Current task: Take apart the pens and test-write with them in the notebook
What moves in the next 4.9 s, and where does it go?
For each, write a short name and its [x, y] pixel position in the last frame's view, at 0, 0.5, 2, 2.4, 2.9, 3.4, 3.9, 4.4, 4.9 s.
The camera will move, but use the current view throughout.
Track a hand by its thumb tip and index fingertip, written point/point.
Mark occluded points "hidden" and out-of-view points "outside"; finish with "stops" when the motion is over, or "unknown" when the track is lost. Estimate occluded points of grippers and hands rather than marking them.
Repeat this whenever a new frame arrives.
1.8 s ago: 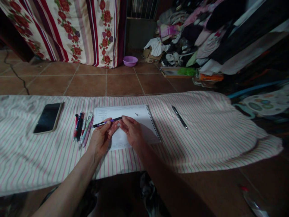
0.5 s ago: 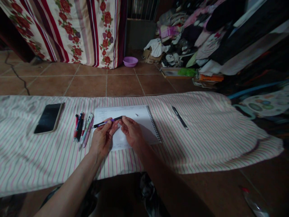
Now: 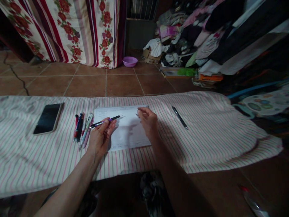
black pen grip section with refill: [116, 118] [117, 117] [119, 116] [119, 115] [120, 115] [121, 115] [121, 115] [121, 115] [119, 114]
small metal pen tip cone: [137, 115] [136, 115] [129, 114] [127, 114] [127, 113] [126, 113] [126, 113] [126, 113] [126, 111]
left hand: [108, 122]/[109, 119] [109, 122]/[110, 119] [111, 120]/[111, 117] [111, 120]/[112, 117] [113, 119]/[113, 117] [115, 119]/[114, 116] [116, 118]/[114, 115] [116, 119]/[114, 115] [112, 119]/[112, 115]
right hand: [138, 112]/[137, 110] [136, 116]/[135, 115] [130, 112]/[130, 112] [129, 113]/[129, 113] [128, 113]/[129, 113] [127, 113]/[128, 113] [127, 113]/[127, 112] [126, 112]/[125, 113] [129, 108]/[124, 111]

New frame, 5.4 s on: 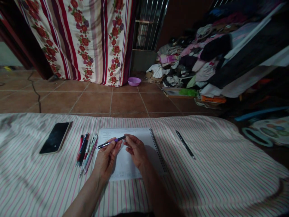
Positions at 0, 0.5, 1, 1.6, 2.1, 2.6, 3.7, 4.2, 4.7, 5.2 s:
purple and black pen barrel: [107, 143] [110, 143] [110, 144] [109, 145] [109, 144] [108, 144] [109, 144] [108, 145] [109, 145] [117, 143]
black pen grip section with refill: [121, 139] [123, 138] [123, 138] [122, 138] [121, 138] [121, 138] [122, 138] [122, 139] [123, 139] [128, 137]
small metal pen tip cone: [126, 136] hidden hidden hidden hidden hidden hidden hidden hidden [134, 134]

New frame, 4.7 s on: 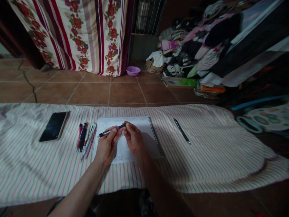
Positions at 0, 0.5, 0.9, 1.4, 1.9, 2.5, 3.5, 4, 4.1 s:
purple and black pen barrel: [108, 132] [116, 130] [119, 135] [118, 134] [119, 133] [118, 132] [124, 136] stops
black pen grip section with refill: [122, 126] [127, 124] [125, 127] [124, 127] [124, 126] [122, 125] [129, 129] [128, 128] [131, 130]
small metal pen tip cone: hidden [132, 122] [127, 123] [127, 123] [127, 123] [125, 121] [132, 125] [132, 124] [134, 126]
left hand: [116, 130]/[116, 127] [114, 128]/[118, 126] [122, 136]/[123, 138] [119, 136]/[121, 135] [121, 134]/[122, 140] [120, 133]/[122, 137] [125, 137]/[126, 139] [125, 137]/[126, 141] [126, 139]/[127, 141]
right hand: [127, 123]/[126, 122] [127, 123]/[127, 122] [123, 127]/[122, 127] [121, 127]/[120, 128] [122, 128]/[119, 126] [122, 128]/[121, 130] [125, 131]/[126, 132] [129, 130]/[127, 130] [128, 130]/[130, 133]

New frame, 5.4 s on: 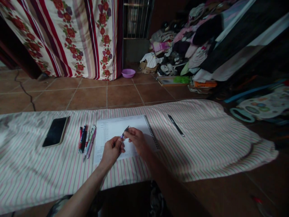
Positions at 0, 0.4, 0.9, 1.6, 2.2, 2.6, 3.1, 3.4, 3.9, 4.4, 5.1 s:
purple and black pen barrel: [122, 137] [122, 137] [122, 136] [122, 136] [121, 137] [121, 138] [122, 138] [121, 138] [120, 140] [118, 140] [114, 140]
small metal pen tip cone: [128, 127] [129, 127] [129, 126] [130, 126] [130, 125] [130, 125] [132, 124] [132, 124] [133, 124] stops
left hand: [123, 138]/[124, 142] [123, 138]/[124, 141] [123, 138]/[124, 141] [124, 138]/[125, 141] [123, 137]/[124, 141] [123, 139]/[124, 141] [123, 140]/[123, 140] [123, 140]/[123, 139] [120, 141]/[121, 140] [118, 141]/[119, 142] [114, 141]/[115, 139]
right hand: [124, 132]/[125, 134] [123, 132]/[128, 136] [124, 130]/[126, 132] [125, 130]/[126, 132] [126, 129]/[126, 127] [127, 128]/[126, 126] [128, 127]/[127, 125] [129, 127]/[128, 125] [130, 127]/[130, 126] stops

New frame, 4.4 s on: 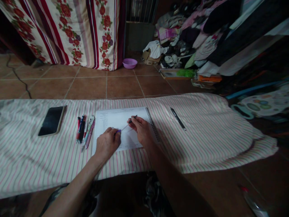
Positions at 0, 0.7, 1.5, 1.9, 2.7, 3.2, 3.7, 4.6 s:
purple and black pen barrel: [118, 131] [114, 131] [112, 131] [111, 133] [109, 134] stops
left hand: [118, 132]/[118, 133] [113, 132]/[115, 130] [112, 133]/[113, 128] [115, 134]/[114, 128] [118, 127]/[120, 125] stops

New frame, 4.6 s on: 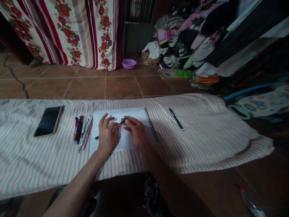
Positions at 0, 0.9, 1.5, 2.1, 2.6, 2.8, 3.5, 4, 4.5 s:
black pen grip section with refill: [124, 121] [127, 119] [132, 118] [121, 125] stops
small metal pen tip cone: [129, 116] [132, 116] [138, 115] hidden hidden hidden hidden hidden hidden
left hand: [117, 125]/[119, 126] [118, 124]/[119, 122] [112, 130]/[115, 128] [120, 128]/[121, 125] stops
right hand: [125, 119]/[125, 117] [128, 118]/[128, 117] [134, 117]/[134, 117] [123, 124]/[123, 121] [127, 120]/[126, 120] [127, 120]/[127, 121] [126, 121]/[127, 122] [127, 121]/[127, 120] [126, 120]/[127, 125]

